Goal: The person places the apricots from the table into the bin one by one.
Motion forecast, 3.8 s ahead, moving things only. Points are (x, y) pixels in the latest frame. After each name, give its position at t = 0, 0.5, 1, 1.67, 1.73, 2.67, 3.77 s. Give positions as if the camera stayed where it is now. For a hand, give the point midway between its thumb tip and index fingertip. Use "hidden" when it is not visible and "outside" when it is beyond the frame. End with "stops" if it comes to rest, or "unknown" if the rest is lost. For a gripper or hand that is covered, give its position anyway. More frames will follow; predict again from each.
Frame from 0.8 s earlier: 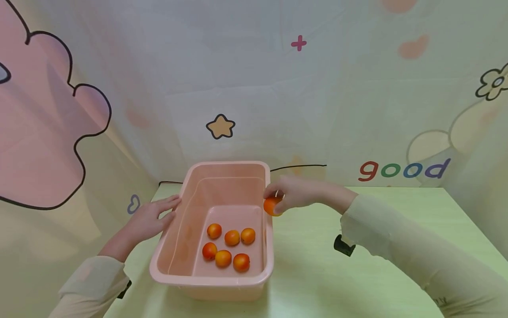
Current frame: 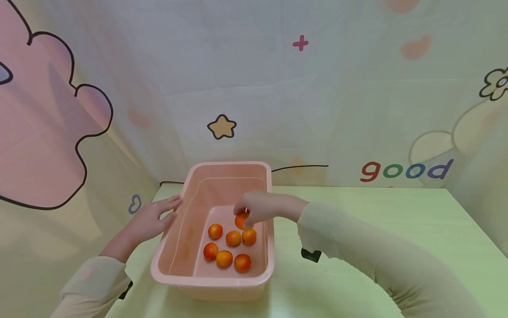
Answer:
orange-red apricot: (242, 220) (238, 227) (239, 233) hidden hidden (253, 249) (253, 249)
left hand: (188, 202) (187, 203) (187, 203) (188, 202) (187, 202) (187, 202) (172, 191)
right hand: (244, 220) (240, 226) (240, 231) (243, 237) (244, 237) unknown

